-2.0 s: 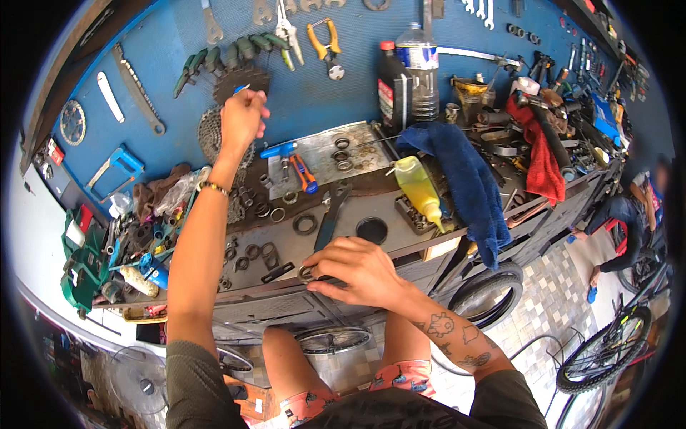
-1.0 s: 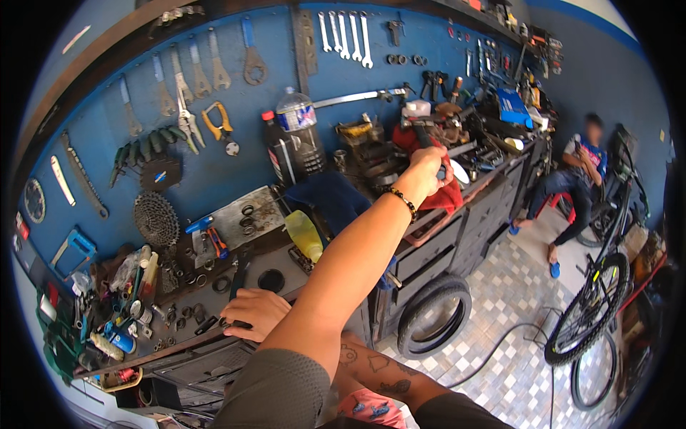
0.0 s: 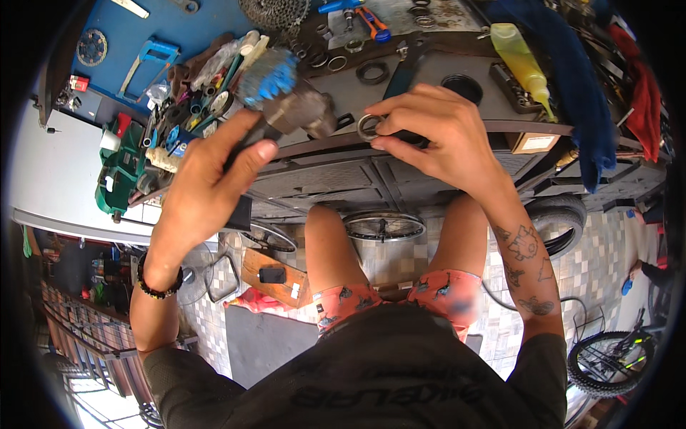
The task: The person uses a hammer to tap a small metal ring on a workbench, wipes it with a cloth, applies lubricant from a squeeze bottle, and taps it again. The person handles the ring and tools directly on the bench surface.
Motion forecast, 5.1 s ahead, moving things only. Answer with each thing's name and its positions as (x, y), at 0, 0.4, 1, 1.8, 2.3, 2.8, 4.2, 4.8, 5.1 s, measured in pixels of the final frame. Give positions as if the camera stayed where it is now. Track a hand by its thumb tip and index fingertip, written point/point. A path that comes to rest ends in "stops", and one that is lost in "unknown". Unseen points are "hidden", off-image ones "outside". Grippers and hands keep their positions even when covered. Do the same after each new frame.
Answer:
hammer with dark handle and blue-wrapped head: (268, 120) (292, 123) (297, 117) (303, 121) (286, 101) (301, 96) (288, 135) (294, 139) (288, 134)
left hand: (272, 143)/(271, 126) (301, 147)/(288, 126) (299, 143)/(289, 124) (304, 142)/(298, 115) (290, 113)/(274, 97) (312, 101)/(298, 79) (287, 155)/(277, 136) (292, 166)/(281, 140) (288, 155)/(275, 135)
right hand: (386, 143)/(396, 134) (387, 143)/(395, 136) (385, 142)/(396, 134) (387, 143)/(393, 133) (391, 143)/(394, 132) (388, 144)/(383, 105) (395, 149)/(388, 131) stops

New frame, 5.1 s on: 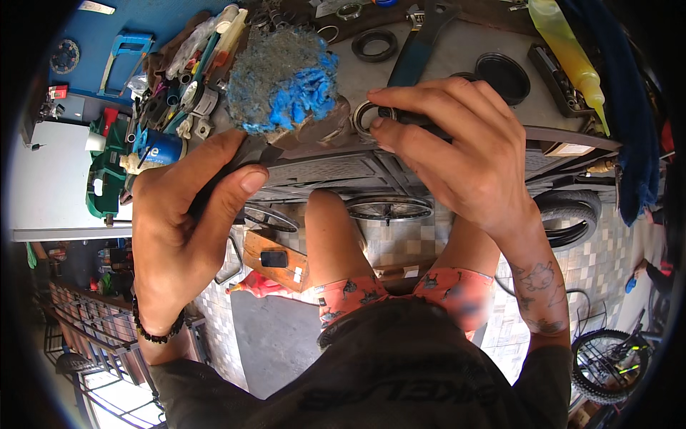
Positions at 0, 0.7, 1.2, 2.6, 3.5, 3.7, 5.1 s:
hammer with dark handle and blue-wrapped head: (263, 137) (252, 127) (274, 132) (279, 132) (274, 138) (255, 122) (255, 122)
left hand: (258, 175)/(242, 146) (239, 160)/(232, 121) (263, 173)/(249, 137) (266, 171)/(254, 144) (260, 172)/(250, 137) (243, 161)/(236, 122) (245, 152)/(237, 105)
right hand: (405, 149)/(398, 133) (391, 159)/(399, 138) (410, 155)/(406, 139) (411, 154)/(403, 138) (405, 154)/(401, 138) (397, 159)/(404, 144) (400, 162)/(404, 145)

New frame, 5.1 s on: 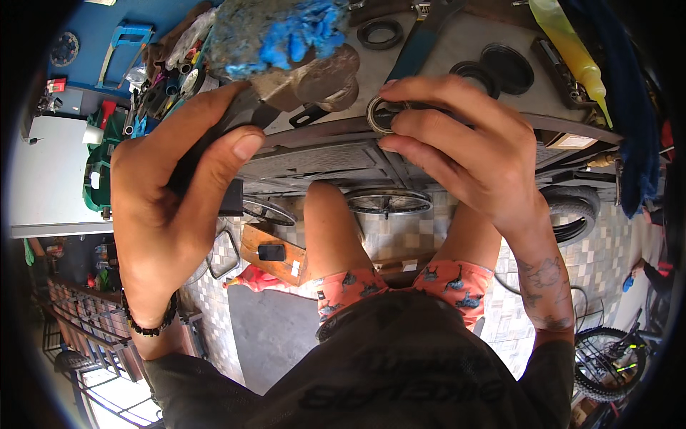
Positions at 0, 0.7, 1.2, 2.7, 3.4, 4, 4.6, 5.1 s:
hammer with dark handle and blue-wrapped head: (259, 102) (289, 113) (271, 102) (210, 236) (336, 74) (455, 67) (478, 75) (478, 75)
small silver metal bearing ring: (385, 115) (390, 116) (384, 114) (378, 133) (494, 230) (531, 272) (488, 296) (398, 270)
left hand: (248, 132)/(241, 85) (274, 149)/(263, 112) (253, 137)/(248, 96) (199, 261)/(211, 245) (359, 56)/outside (490, 9)/(471, 0) (432, 318)/(443, 300) (380, 276)/(389, 262)
right hand: (405, 148)/(410, 130) (415, 142)/(412, 126) (403, 145)/(410, 128) (396, 166)/(399, 152) (476, 241)/(498, 239) (536, 290)/(530, 276) (484, 327)/(500, 268) (394, 288)/(398, 257)

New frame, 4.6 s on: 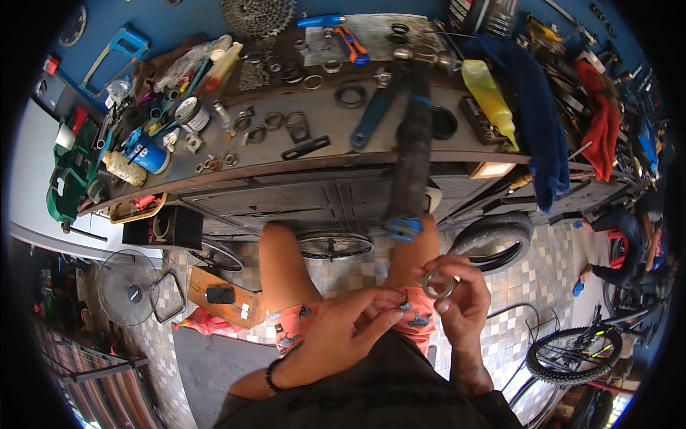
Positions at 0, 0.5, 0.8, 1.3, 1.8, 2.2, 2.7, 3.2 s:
small silver metal bearing ring: (437, 283) (357, 285) (362, 277) (351, 272) (333, 268) (336, 277) (339, 277) (348, 275)
left hand: (394, 313)/(400, 299) (342, 291)/(348, 279) (348, 293)/(359, 279) (334, 306)/(345, 283) (313, 271)/(332, 265) (321, 280)/(327, 278) (340, 292)/(336, 281) (334, 303)/(338, 280)
right hand: (440, 305)/(442, 263) (355, 301)/(356, 273) (360, 287)/(360, 261) (346, 285)/(352, 259) (342, 315)/(336, 299) (351, 273)/(345, 241) (367, 238)/(320, 227) (356, 295)/(344, 262)

